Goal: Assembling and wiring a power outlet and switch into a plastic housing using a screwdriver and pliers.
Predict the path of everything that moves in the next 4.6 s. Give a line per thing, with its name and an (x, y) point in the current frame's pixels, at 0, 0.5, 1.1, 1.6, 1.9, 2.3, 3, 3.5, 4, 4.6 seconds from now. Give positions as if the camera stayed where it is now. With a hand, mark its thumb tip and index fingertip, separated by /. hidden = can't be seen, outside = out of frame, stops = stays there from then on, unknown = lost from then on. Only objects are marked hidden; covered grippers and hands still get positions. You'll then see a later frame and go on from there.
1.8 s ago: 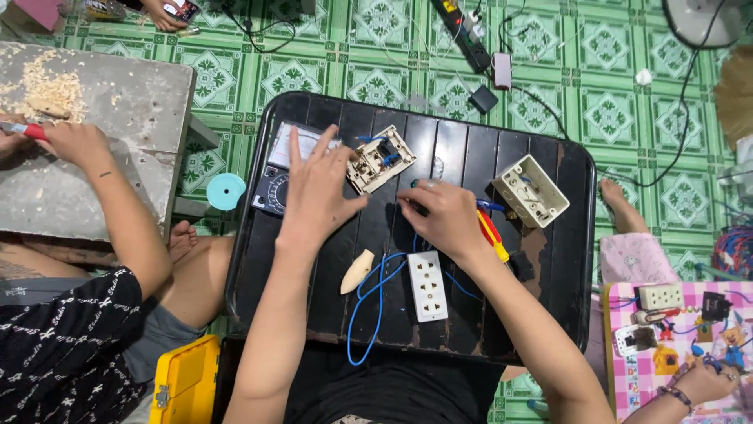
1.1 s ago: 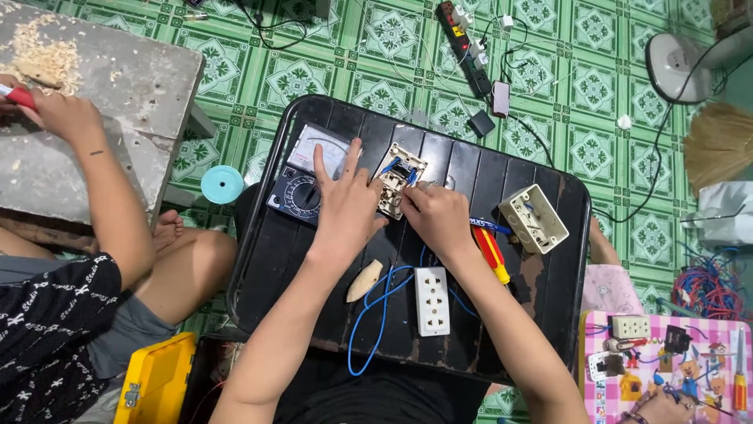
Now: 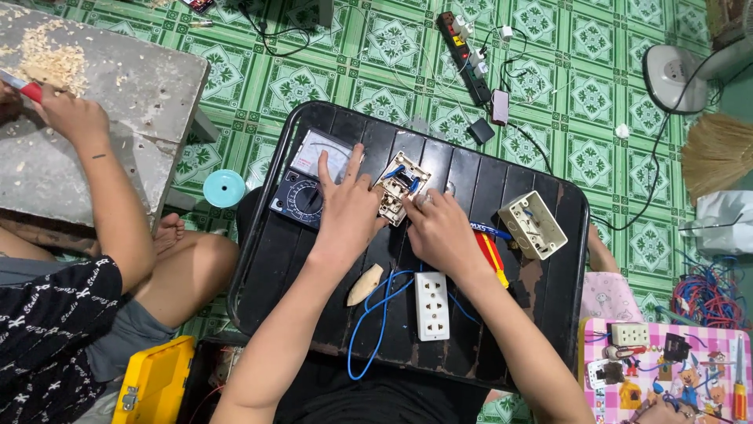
small black switch module: hidden hidden hidden hidden (452, 276) (452, 276) (463, 273) (474, 231) (463, 232) (467, 236)
small brass terminal: hidden hidden hidden hidden hidden (380, 204) (390, 190) (455, 224) (457, 227) (467, 241)
left hand: (382, 219)/(377, 194) (380, 219)/(374, 197) (378, 218)/(372, 200) (379, 221)/(374, 201) (379, 219)/(373, 201) (374, 210)/(370, 204) (391, 195)/(388, 192) (451, 229)/(457, 217) (454, 235)/(456, 218) (468, 244)/(470, 234)
right hand: (418, 224)/(407, 203) (413, 216)/(400, 196) (424, 222)/(405, 204) (447, 214)/(448, 213) (597, 344)/(599, 347) (690, 405)/(694, 405) (464, 289)/(468, 267) (464, 240)/(473, 222) (465, 241)/(472, 213) (456, 246)/(467, 222)

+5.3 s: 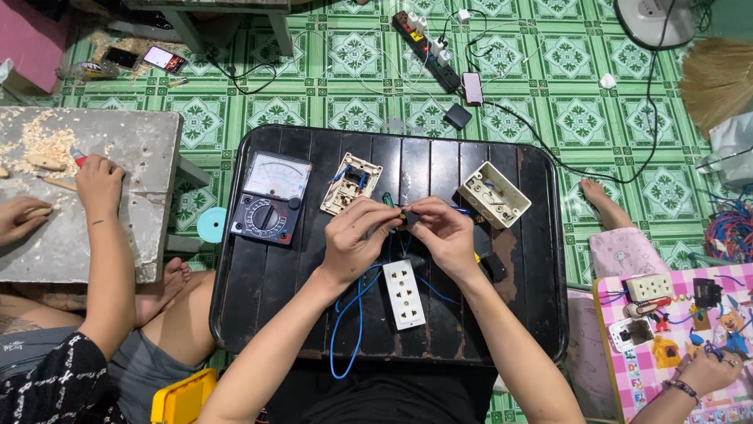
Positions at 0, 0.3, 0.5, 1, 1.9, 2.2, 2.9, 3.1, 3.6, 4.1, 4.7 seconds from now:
small black switch module: (411, 218) (414, 212) (416, 209) (417, 210) (417, 211) (429, 219) (433, 233) (446, 223) (538, 177) (574, 188) (524, 188)
left hand: (398, 211)/(403, 209) (400, 212)/(404, 205) (401, 214)/(405, 208) (402, 218)/(406, 205) (399, 215)/(406, 207) (399, 220)/(408, 208) (406, 233)/(410, 209) (403, 233)/(409, 210) (381, 213)/(400, 205) (482, 245)/(479, 241) (465, 231)/(482, 225)
right hand: (408, 224)/(413, 207) (415, 222)/(422, 200) (418, 220)/(429, 196) (418, 219)/(427, 196) (417, 222)/(424, 196) (428, 227)/(437, 202) (451, 242)/(424, 209) (458, 234)/(441, 196) (542, 188)/(557, 159) (580, 200)/(594, 176) (525, 206)/(541, 170)

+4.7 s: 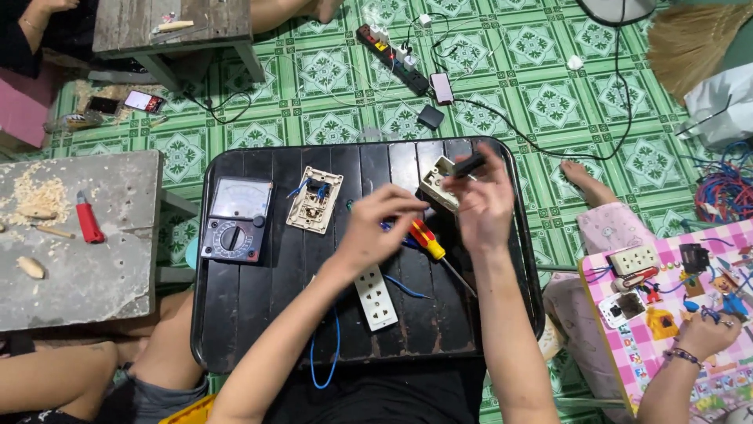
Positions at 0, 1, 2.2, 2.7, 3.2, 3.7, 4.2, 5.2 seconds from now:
small black switch module: (468, 165) (371, 197) (373, 197) (373, 212) (398, 194) (426, 182) (450, 174) (518, 165)
small brass terminal: hidden (365, 202) (370, 203) (375, 218) (379, 233) (383, 246) stops
left hand: (414, 213)/(427, 205) (358, 199)/(352, 191) (365, 203)/(361, 190) (359, 199)/(359, 193) (366, 219)/(369, 215) (340, 242)/(358, 235) (357, 298)/(377, 266) (359, 302)/(372, 255)
right hand: (473, 181)/(482, 145) (372, 211)/(378, 186) (372, 214)/(375, 190) (388, 212)/(374, 200) (409, 186)/(390, 174) (440, 180)/(425, 162) (462, 172)/(448, 154) (533, 165)/(525, 151)

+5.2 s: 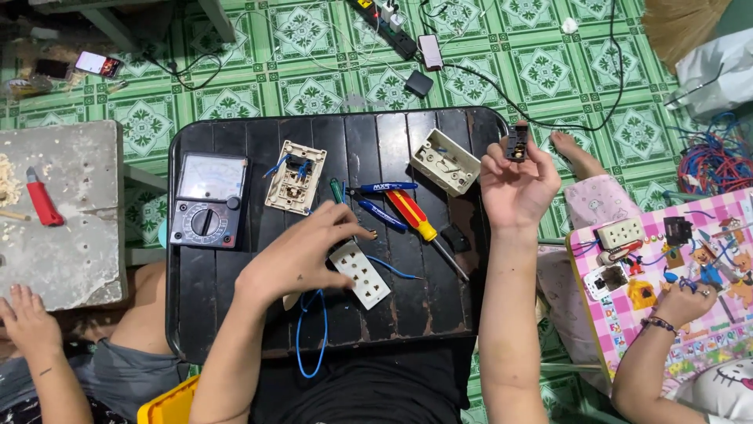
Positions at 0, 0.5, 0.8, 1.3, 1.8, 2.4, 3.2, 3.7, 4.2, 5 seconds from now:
small black switch module: (516, 143) (517, 142) (503, 137) (519, 136) (520, 143) (518, 146) (506, 140) (503, 140) (495, 138) (440, 158)
cream plastic housing box: (446, 163) (446, 163) (446, 163) (446, 163) (455, 162) (445, 185) (436, 172) stops
left hand: (350, 290)/(363, 240) (319, 264)/(329, 238) (339, 261)/(367, 245) (346, 261)/(370, 244) (421, 168)/(432, 166) (409, 181)/(423, 188) (377, 196)/(389, 180) (294, 164)/(312, 165) (248, 216)/(193, 178) (297, 181)/(303, 185)
right hand: (532, 142)/(524, 128) (533, 141)/(528, 123) (520, 136)/(512, 116) (536, 139)/(531, 128) (538, 144)/(534, 127) (536, 145)/(529, 125) (523, 139)/(516, 118) (519, 140)/(512, 119) (509, 138)/(500, 120) (451, 157)/(441, 135)

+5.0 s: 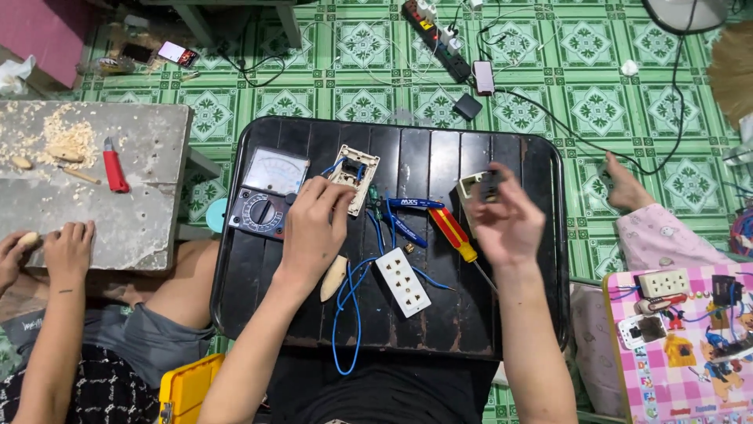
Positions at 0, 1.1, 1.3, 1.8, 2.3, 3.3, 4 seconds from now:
small black switch module: (489, 186) (418, 206) (417, 205) (419, 202) (301, 215) (414, 212) (410, 222)
blue snack bag: hidden hidden hidden hidden (595, 354) (459, 412) (467, 423)
left hand: (349, 191)/(355, 195) (401, 199)/(406, 195) (396, 196)/(409, 195) (406, 195)/(411, 192) (310, 234)/(309, 215) (393, 224)/(396, 202) (398, 234)/(399, 224)
right hand: (502, 187)/(494, 164) (416, 213)/(416, 187) (418, 212)/(420, 185) (418, 205)/(420, 180) (327, 225)/(315, 199) outside/(485, 386) outside

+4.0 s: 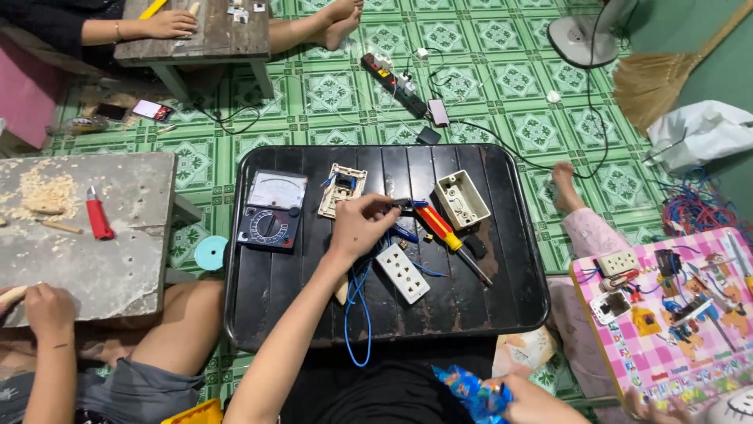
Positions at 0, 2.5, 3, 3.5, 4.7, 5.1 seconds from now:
small black switch module: (402, 205) (374, 221) (374, 221) (374, 221) (374, 221) (375, 230)
blue snack bag: (473, 393) (130, 98) (189, 97) stops
left hand: (396, 212)/(394, 204) (116, 133)/(111, 164) (242, 202)/(236, 201) (292, 206)/(293, 195) (346, 221)/(345, 220) (354, 228)/(355, 225)

